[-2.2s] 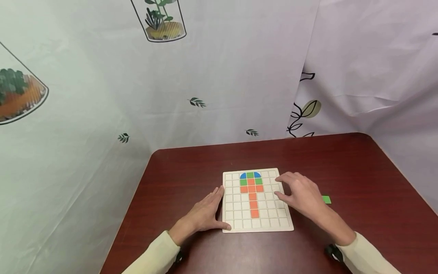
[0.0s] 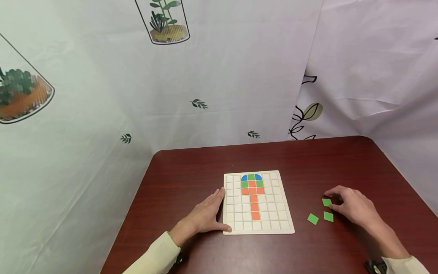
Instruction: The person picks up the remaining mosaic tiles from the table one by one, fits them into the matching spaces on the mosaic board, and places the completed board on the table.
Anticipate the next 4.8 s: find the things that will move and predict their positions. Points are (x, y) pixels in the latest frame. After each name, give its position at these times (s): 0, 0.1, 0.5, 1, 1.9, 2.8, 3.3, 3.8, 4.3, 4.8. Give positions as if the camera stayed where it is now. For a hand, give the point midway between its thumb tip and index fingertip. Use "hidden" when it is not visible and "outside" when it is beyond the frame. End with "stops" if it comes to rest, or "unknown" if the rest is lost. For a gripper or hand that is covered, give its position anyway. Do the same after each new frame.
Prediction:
green square mosaic tile: (326, 202) (326, 202) (326, 203) (327, 202) (328, 194) (315, 183) (310, 178) (301, 178) (293, 181) (284, 189)
right hand: (328, 203) (328, 203) (328, 205) (329, 205) (330, 197) (317, 186) (312, 181) (303, 181) (294, 183) (284, 193)

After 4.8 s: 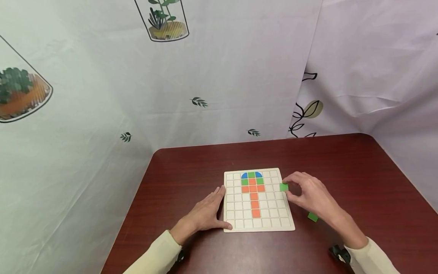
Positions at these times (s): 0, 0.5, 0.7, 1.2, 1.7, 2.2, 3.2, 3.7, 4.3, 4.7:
green square mosaic tile: (284, 187) (275, 200) (274, 203) (270, 213) (268, 221) stops
right hand: (284, 190) (275, 203) (273, 206) (270, 216) (267, 224) (267, 227) (269, 213) (288, 188) (311, 184) (321, 187)

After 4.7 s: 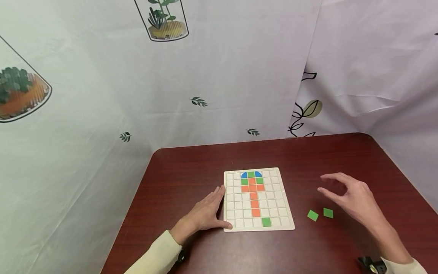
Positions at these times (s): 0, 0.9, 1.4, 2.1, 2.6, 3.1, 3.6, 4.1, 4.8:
green square mosaic tile: (328, 213) (328, 213) (328, 213) (328, 213) (328, 213) (329, 209) (328, 204) (326, 197) (308, 187)
right hand: (321, 186) (326, 206) (327, 214) (328, 217) (328, 216) (330, 214) (329, 207) (326, 199) (308, 190)

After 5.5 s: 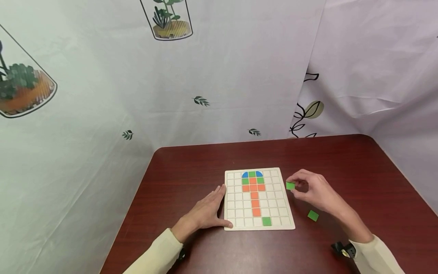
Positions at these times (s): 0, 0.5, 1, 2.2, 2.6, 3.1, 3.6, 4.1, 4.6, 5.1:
green square mosaic tile: (290, 186) (275, 194) (266, 203) (258, 220) stops
right hand: (289, 189) (274, 197) (264, 207) (256, 223) (256, 225) (255, 225) (257, 214) (280, 188) (306, 184) (311, 193)

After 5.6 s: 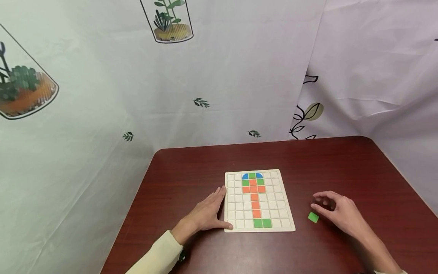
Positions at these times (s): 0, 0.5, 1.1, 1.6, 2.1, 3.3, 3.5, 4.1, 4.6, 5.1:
green square mosaic tile: (313, 218) (313, 218) (313, 218) (313, 217) (314, 217) (310, 207) (308, 204) (300, 197) (290, 191) (278, 189)
right hand: (312, 204) (312, 212) (312, 217) (311, 220) (311, 221) (308, 210) (306, 207) (298, 199) (287, 194) (275, 192)

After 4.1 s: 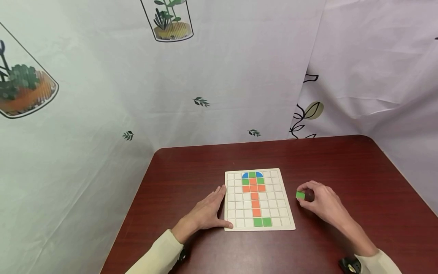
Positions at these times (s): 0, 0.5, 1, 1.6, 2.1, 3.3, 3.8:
green square mosaic tile: (300, 196) (290, 190) (278, 188) (268, 191) (256, 203) (249, 221) (249, 221)
right hand: (298, 198) (288, 193) (276, 191) (264, 195) (252, 208) (246, 226) (246, 226)

